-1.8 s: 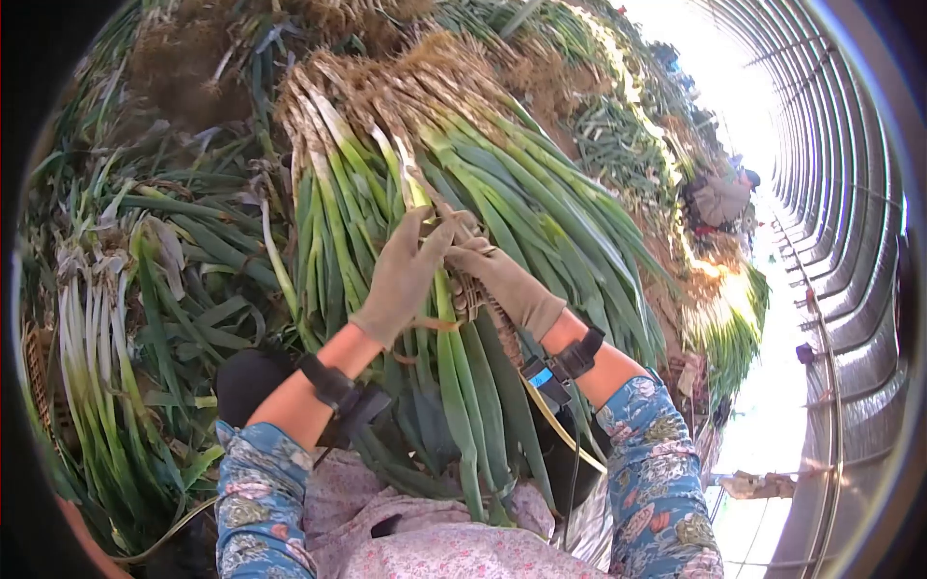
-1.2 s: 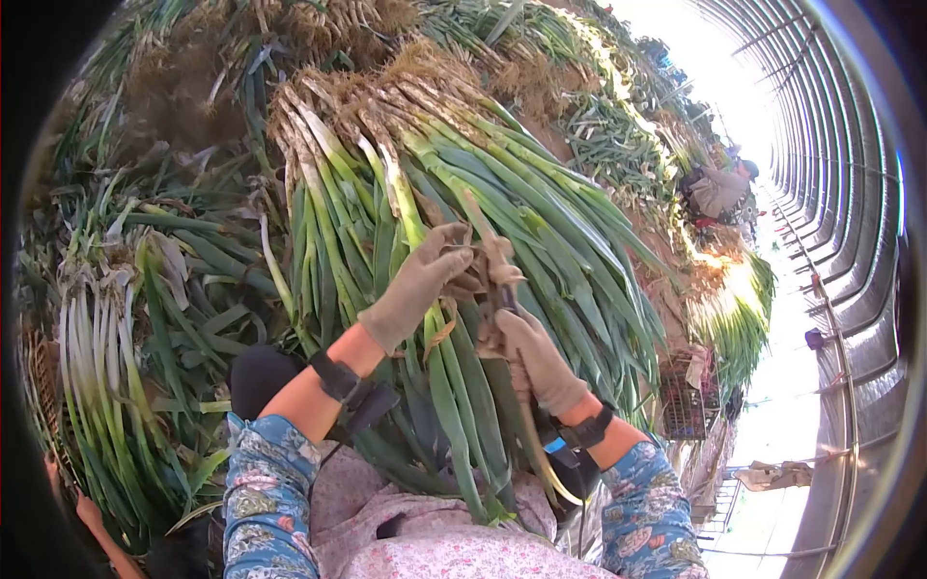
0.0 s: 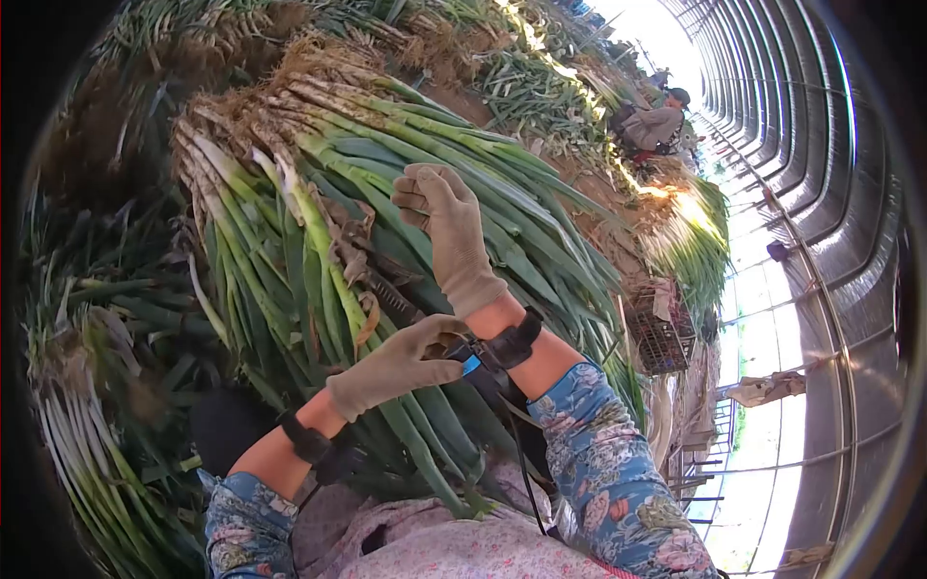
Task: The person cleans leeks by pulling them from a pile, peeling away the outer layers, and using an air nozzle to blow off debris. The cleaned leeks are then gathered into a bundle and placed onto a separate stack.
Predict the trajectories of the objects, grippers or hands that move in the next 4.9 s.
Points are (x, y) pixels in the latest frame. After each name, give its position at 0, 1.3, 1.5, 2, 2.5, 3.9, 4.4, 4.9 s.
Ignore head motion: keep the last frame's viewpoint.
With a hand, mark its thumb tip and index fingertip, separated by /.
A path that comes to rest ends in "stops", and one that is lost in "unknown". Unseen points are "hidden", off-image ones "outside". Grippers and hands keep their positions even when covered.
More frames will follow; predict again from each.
air nozzle gun with hose: (366, 269) (366, 269) (366, 268) (354, 278) (431, 290) (349, 241) (323, 201) (326, 204)
pair of leeks with a bent leaf: (348, 301) (348, 301) (348, 301) (348, 301) (348, 301) (347, 272) (339, 268) (339, 267)
left hand: (461, 364)/(472, 329) (457, 359)/(462, 329) (332, 265)/(340, 249) (316, 249)/(330, 243) (312, 253)/(321, 245) (353, 276)/(349, 265) stops
right hand: (426, 169)/(408, 170) (409, 207)/(387, 209) (372, 245)/(374, 232) (361, 298)/(360, 245) (451, 295)/(414, 299) (342, 239)/(355, 264) (294, 191)/(310, 206) (285, 196)/(314, 194)

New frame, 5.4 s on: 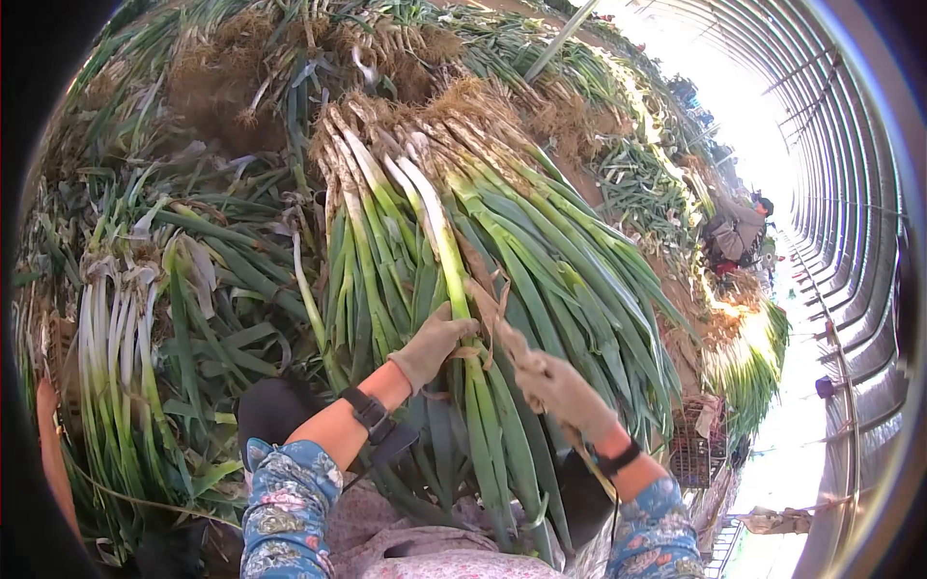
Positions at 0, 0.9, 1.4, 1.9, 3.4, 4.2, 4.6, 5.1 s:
air nozzle gun with hose: (514, 347) (499, 300) (534, 408) (520, 421) (458, 222) (598, 400) (627, 426) (718, 482)
pair of leeks with a bent leaf: (463, 321) (424, 287) (310, 311) (311, 317) (416, 274) (407, 261) (407, 290) (407, 290)
pair of long leeks: hidden hidden hidden hidden hidden hidden (491, 221) (654, 217)
left hand: (474, 325)/(477, 316) (443, 296)/(439, 287) (322, 310)/(318, 301) (318, 311)/(324, 309) (440, 287)/(430, 281) (494, 254)/(486, 224) (501, 209)/(482, 201) (656, 248)/(653, 226)
right hand: (518, 374)/(520, 379) (488, 307)/(489, 315) (535, 436)/(532, 437) (525, 457)/(511, 445) (442, 222)/(448, 238) (597, 429)/(582, 431) (623, 459)/(608, 455) (714, 500)/(713, 459)

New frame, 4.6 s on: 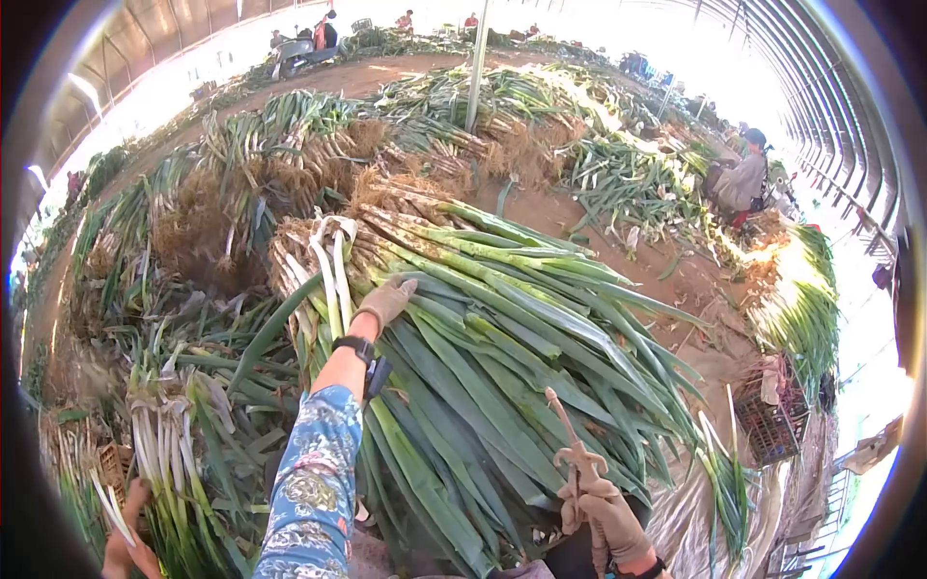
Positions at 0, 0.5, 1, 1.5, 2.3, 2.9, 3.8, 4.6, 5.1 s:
air nozzle gun with hose: (579, 463) (705, 515) (532, 471) (432, 372) (438, 325) (579, 472) (502, 388) (457, 260) (459, 404)
pair of long leeks: (413, 294) (442, 254) (398, 396) (373, 369) (371, 346) (403, 369) (434, 380) (374, 332) (333, 347)
left hand: (412, 280)/(403, 278) (471, 270)/(469, 246) (414, 387)/(414, 374) (417, 394)/(419, 370) (422, 383)/(427, 361) (427, 374)/(441, 360) (480, 378)/(465, 374) (437, 345)/(433, 329) (362, 350)/(349, 345)
right hand: (578, 502)/(563, 500) (693, 544)/(695, 483) (529, 504)/(528, 501) (418, 381)/(430, 392) (430, 342)/(442, 353) (570, 513)/(565, 497) (496, 409)/(519, 392) (437, 279)/(455, 281) (464, 428)/(472, 435)

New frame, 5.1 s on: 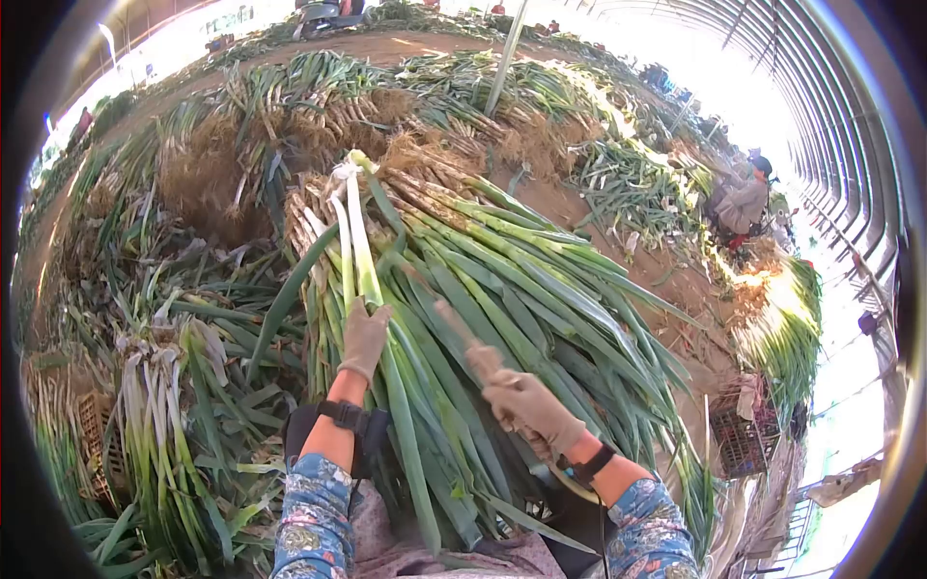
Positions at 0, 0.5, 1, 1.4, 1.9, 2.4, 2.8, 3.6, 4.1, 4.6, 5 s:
air nozzle gun with hose: (488, 365) (593, 398) (622, 388) (616, 401) (625, 369) (630, 373) (620, 354) (617, 356) (656, 391) (754, 515) (683, 456)
single thick leek: hidden hidden hidden hidden (497, 197) (484, 195) (485, 199) (490, 196) (512, 180) (510, 198) (474, 265)
left hand: (387, 306)/(372, 302) (490, 231)/(486, 217) (519, 241)/(513, 224) (500, 217)/(495, 209) (488, 205)/(496, 187) (477, 207)/(478, 194) (491, 199)/(482, 171) (489, 204)/(481, 186) (492, 187)/(501, 165) (480, 183)/(507, 164) (459, 259)/(468, 234)
right hand: (492, 388)/(496, 396) (592, 421)/(579, 419) (618, 421)/(607, 391) (613, 441)/(598, 399) (629, 371)/(602, 371) (641, 390)/(612, 373) (633, 368)/(601, 366) (631, 370)/(597, 365) (667, 415)/(637, 387) (728, 554)/(724, 513) (684, 500)/(658, 456)

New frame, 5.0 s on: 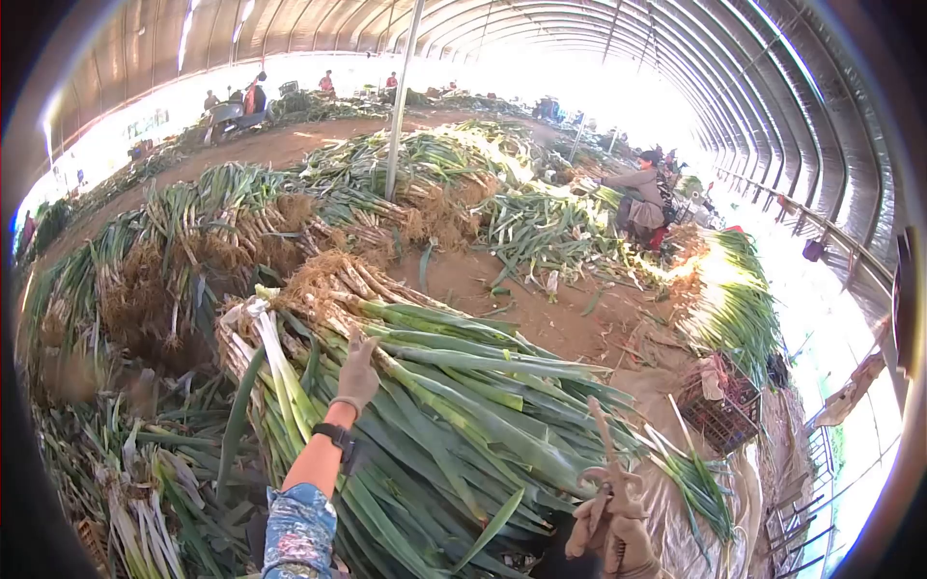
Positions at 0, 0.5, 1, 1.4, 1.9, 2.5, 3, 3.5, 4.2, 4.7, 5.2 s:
air nozzle gun with hose: (611, 485) (599, 498) (690, 503) (580, 503) (454, 501) (379, 406) (368, 391) (367, 381) (389, 438) (394, 439) (375, 377)
single thick leek: (384, 362) (390, 378) (369, 364) (379, 433) (381, 436) (370, 425) (368, 420) (369, 423) (369, 428) (362, 440) (352, 440)
left hand: (369, 360)/(372, 335) (395, 369)/(385, 364) (355, 319)/(366, 325) (372, 423)/(384, 421) (385, 447)/(373, 422) (382, 447)/(372, 422) (387, 446)/(375, 423) (384, 443)/(377, 425) (376, 433)/(362, 424) (369, 446)/(366, 426) (360, 444)/(357, 429)
right hand: (622, 524)/(590, 491) (610, 536)/(578, 512) (693, 547)/(653, 533) (572, 547)/(555, 534) (458, 523)/(467, 518) (364, 417)/(380, 424) (348, 400)/(371, 400) (350, 392)/(373, 393) (386, 457)/(388, 461) (387, 458)/(397, 460) (356, 385)/(371, 392)

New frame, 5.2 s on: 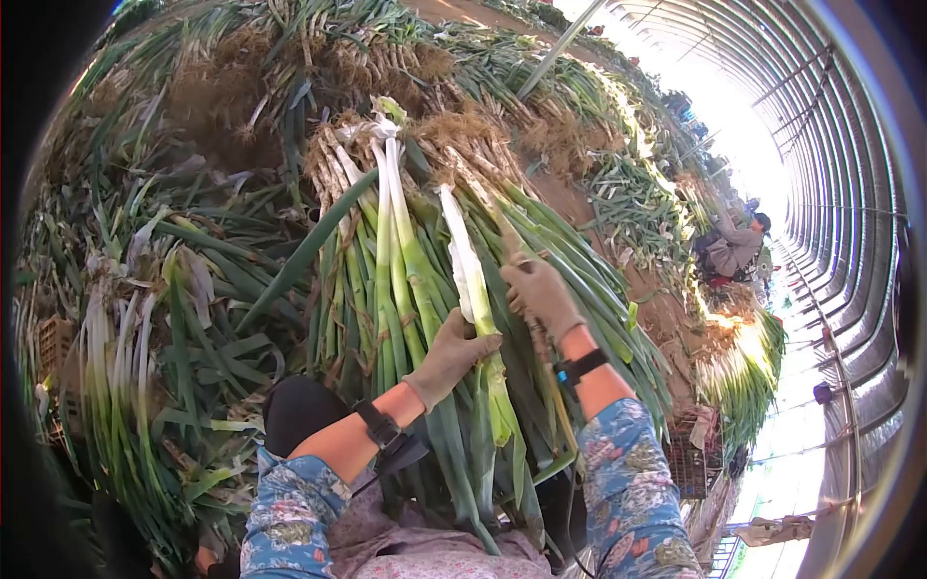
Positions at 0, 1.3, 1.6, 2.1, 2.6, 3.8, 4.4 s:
air nozzle gun with hose: (521, 268) hidden hidden hidden (424, 379) hidden hidden
pair of leeks with a bent leaf: (385, 287) (385, 287) (385, 287) (385, 287) (385, 287) (374, 274) (390, 258)
single thick leek: (484, 326) (435, 386) (386, 402) (380, 373) (392, 428) (437, 242) (424, 249)
left hand: (500, 335)/(490, 314) (255, 124)/(300, 103) (234, 159)/(267, 134) (265, 204)/(265, 162) (189, 235)/(197, 168) (399, 290)/(373, 263) (403, 276)/(393, 274)
right hand: (509, 268)/(510, 280) (483, 484)/(436, 434) (427, 503)/(384, 447) (368, 441)/(361, 418) (426, 501)/(422, 481) (426, 265)/(429, 256) (415, 258)/(416, 246)

